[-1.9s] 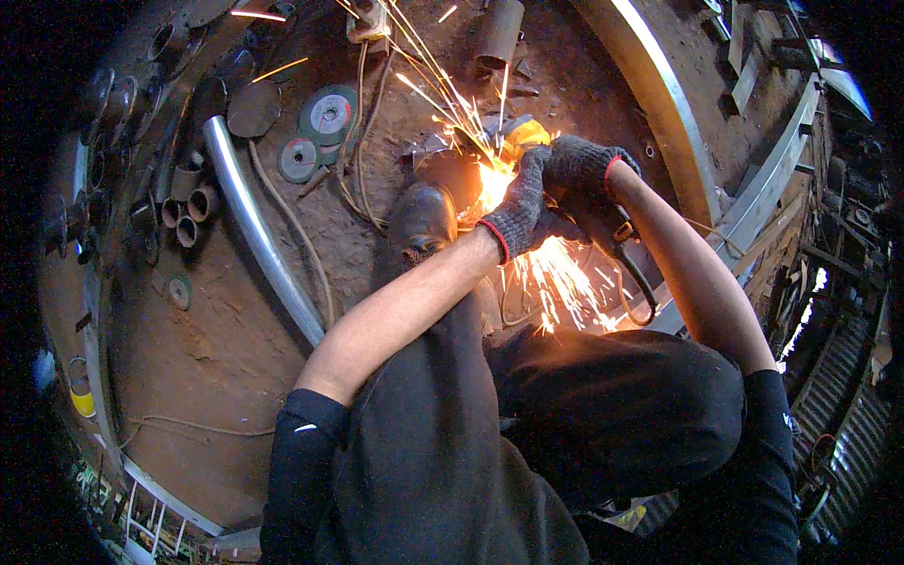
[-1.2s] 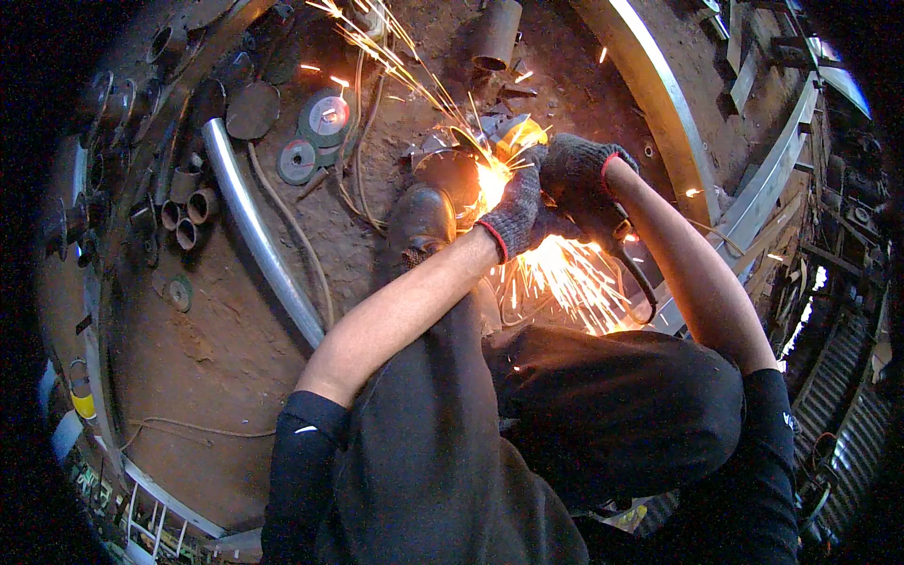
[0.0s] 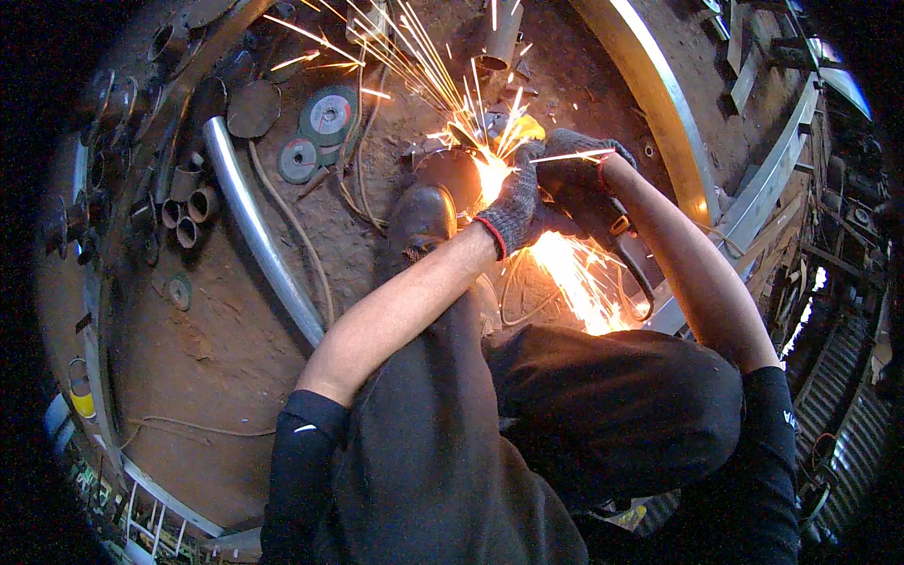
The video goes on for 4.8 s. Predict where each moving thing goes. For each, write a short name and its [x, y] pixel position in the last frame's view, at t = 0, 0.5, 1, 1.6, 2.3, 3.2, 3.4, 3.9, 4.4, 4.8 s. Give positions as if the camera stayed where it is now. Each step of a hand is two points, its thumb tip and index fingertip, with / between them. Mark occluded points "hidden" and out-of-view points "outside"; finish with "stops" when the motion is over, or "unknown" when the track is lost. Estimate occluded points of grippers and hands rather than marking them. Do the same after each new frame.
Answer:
yellow and black angle grinder: [531, 143] [532, 143] [535, 146] [537, 150] [596, 159] [632, 159] [637, 160] [646, 171] [672, 188] [813, 269]
left hand: [535, 138]/[571, 151] [528, 138]/[567, 153] [536, 144]/[568, 157] [536, 149]/[572, 164] [575, 226]/[568, 201] [416, 206]/[396, 164] [438, 180]/[415, 139] [460, 188]/[475, 150] [419, 191]/[413, 162] [390, 200]/[384, 200]
right hand: [536, 176]/[546, 174] [537, 178]/[546, 170] [541, 184]/[545, 175] [539, 191]/[550, 183] [579, 151]/[578, 146] [628, 150]/[618, 143] [636, 151]/[625, 145] [641, 161]/[631, 155] [691, 192]/[678, 180] [781, 221]/[770, 208]

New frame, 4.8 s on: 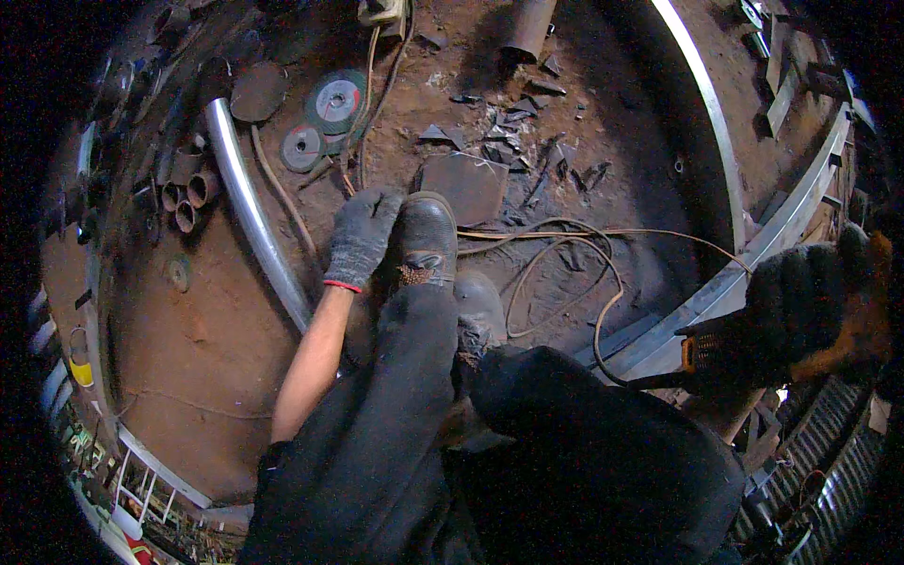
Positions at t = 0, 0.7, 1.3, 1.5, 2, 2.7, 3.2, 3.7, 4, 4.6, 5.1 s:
yellow and black angle grinder: [833, 318] [798, 251] [658, 204] [640, 206] [592, 229] [579, 227] [578, 224] [577, 219] [576, 216] [570, 199] [550, 163]
left hand: [396, 196]/[390, 195] [422, 204]/[402, 176] [431, 189]/[416, 167] [434, 189]/[416, 175] [575, 323]/[576, 312] [600, 245]/[617, 264] [599, 242]/[615, 260] [602, 239]/[616, 257] [600, 233]/[618, 258] [590, 216]/[603, 236] [568, 179]/[591, 195]
right hand: [809, 262]/[799, 246] [795, 227]/[783, 212] [643, 199]/[640, 191] [615, 206]/[621, 193] [569, 246]/[577, 232] [564, 252]/[571, 232] [564, 247]/[570, 235] [568, 252]/[569, 233] [576, 250]/[577, 229] [564, 239]/[567, 223] [540, 195]/[542, 174]

